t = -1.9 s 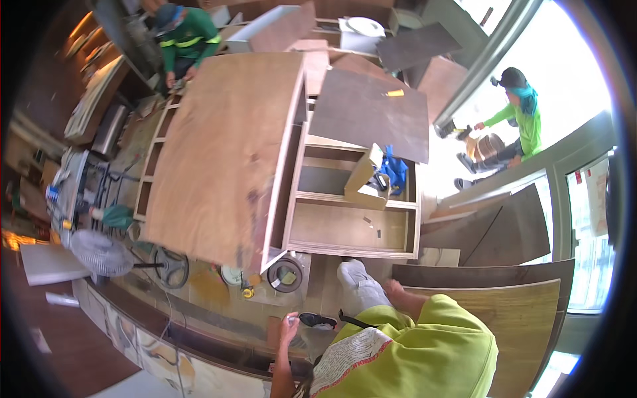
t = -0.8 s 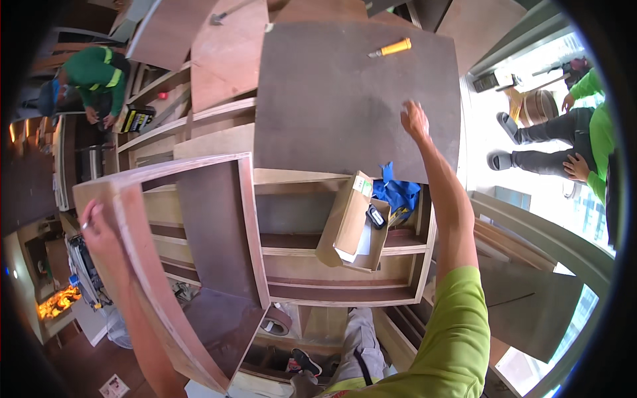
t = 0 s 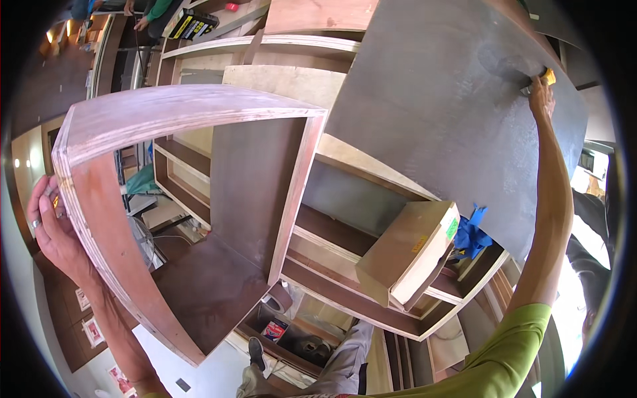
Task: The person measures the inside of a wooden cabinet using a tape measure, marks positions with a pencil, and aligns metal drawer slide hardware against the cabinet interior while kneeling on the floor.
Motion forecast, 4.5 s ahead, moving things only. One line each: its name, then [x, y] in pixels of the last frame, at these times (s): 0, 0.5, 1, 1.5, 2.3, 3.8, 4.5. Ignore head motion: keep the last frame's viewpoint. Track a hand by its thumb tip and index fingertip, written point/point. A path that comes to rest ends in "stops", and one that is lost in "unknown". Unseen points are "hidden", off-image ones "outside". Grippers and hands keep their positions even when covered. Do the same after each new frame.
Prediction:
yellow utility knife: [544, 80] [516, 142] [324, 322] [258, 388] outside hidden [218, 374]
left hand: [43, 199]/[49, 177] [43, 176]/[54, 152] unknown
right hand: [535, 89]/[533, 73] [540, 109]/[541, 101] [333, 305]/[330, 261] [313, 358]/[320, 350] [414, 312]/[412, 313] [296, 354]/[293, 348] [269, 332]/[273, 328]

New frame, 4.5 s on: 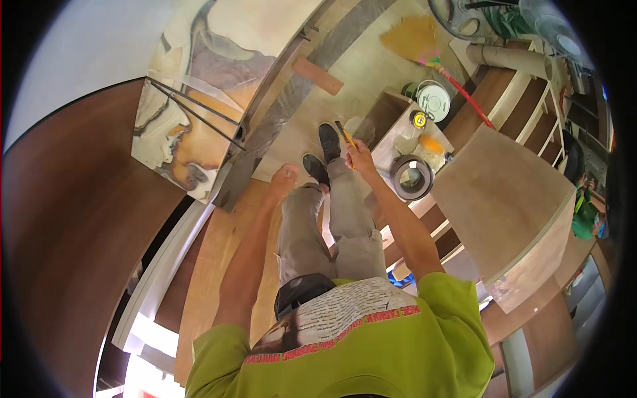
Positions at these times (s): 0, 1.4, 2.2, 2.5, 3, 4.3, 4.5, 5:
yellow utility knife: [347, 137] [391, 166] [370, 315] [351, 331] [316, 340] [348, 84] [352, 84] [347, 89]
left hand: [296, 171]/[297, 169] [346, 259]/[345, 250] [321, 333]/[316, 328] [312, 352]/[310, 348] [309, 361]/[309, 357] [300, 104]/[300, 102] [297, 86]/[290, 81] [301, 75]/[289, 65]
right hand: [346, 144]/[346, 142] [387, 188]/[394, 186] [378, 327]/[383, 316] [364, 339]/[363, 329] [333, 342]/[326, 331] [345, 90]/[349, 91] stops

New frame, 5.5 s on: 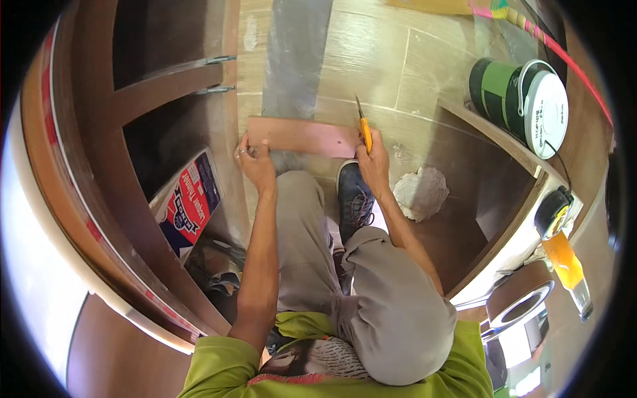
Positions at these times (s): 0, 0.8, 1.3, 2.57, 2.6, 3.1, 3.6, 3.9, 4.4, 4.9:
yellow utility knife: [365, 130] [365, 135] [362, 134] [363, 131] [363, 132] [364, 131] [364, 131] [364, 130] [359, 110] [307, 119]
left hand: [265, 142]/[246, 134] [265, 146]/[248, 136] [265, 146]/[247, 136] [266, 144]/[248, 133] [266, 144]/[248, 133] [266, 144]/[248, 133] [266, 144]/[250, 132] [290, 142]/[264, 128] [321, 144]/[268, 129] [319, 142]/[270, 127]
right hand: [363, 145]/[363, 135] [362, 148]/[364, 138] [363, 149]/[364, 137] [362, 146]/[364, 135] [362, 146]/[364, 135] [364, 147]/[364, 135] [364, 146]/[365, 136] [364, 145]/[364, 136] [359, 125]/[360, 112] [316, 127]/[317, 116]

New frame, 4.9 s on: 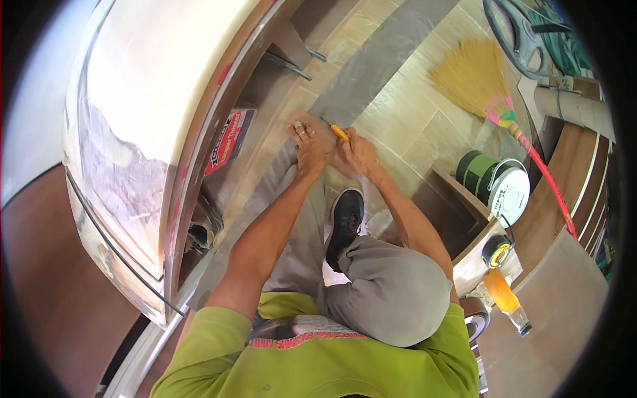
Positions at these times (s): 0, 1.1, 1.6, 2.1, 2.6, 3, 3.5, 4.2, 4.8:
yellow utility knife: [338, 132] [354, 118] [328, 121] [323, 123] [343, 136] [352, 143] [359, 140] [325, 119] [317, 115]
right hand: [342, 141]/[345, 135] [360, 128]/[361, 122] [336, 130]/[339, 122] [331, 133]/[333, 124] [351, 144]/[353, 138] [361, 154]/[360, 139] [366, 150]/[367, 139] [331, 127]/[336, 121] [322, 121]/[328, 118]

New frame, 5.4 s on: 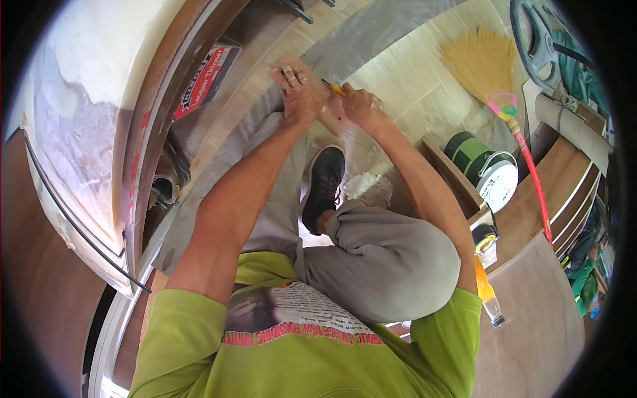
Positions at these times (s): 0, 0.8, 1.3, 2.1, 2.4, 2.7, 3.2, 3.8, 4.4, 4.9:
yellow utility knife: [336, 90] [331, 73] [316, 73] [318, 78] [330, 85] [342, 98] [359, 109] [317, 75] [318, 75] [336, 92]
right hand: [342, 98]/[346, 93] [336, 85]/[342, 77] [322, 82]/[327, 73] [323, 87]/[327, 83] [333, 99]/[338, 92] [346, 108]/[351, 97] [360, 118]/[363, 107] [323, 81]/[330, 78] [323, 83]/[328, 76] [339, 101]/[343, 93]

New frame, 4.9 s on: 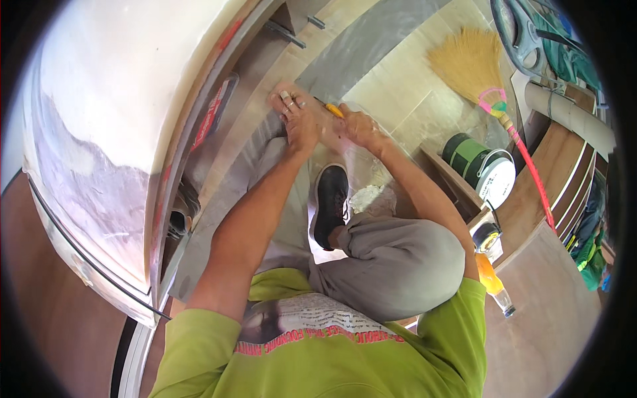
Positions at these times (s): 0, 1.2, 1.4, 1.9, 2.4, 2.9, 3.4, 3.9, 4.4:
yellow utility knife: [332, 109] [318, 94] [316, 95] [313, 95] [335, 113] [376, 111] [402, 101] stops
long gray laminate strip: [363, 44] [363, 44] [363, 44] [363, 44] [363, 44] [363, 44] outside [385, 22] [388, 25]
right hand: [337, 120]/[340, 111] [325, 105]/[329, 96] [324, 105]/[327, 97] [321, 106]/[324, 96] [342, 122]/[343, 112] [378, 124]/[379, 123] [368, 58]/[381, 61] [345, 73]/[350, 78] [339, 93]/[349, 105]

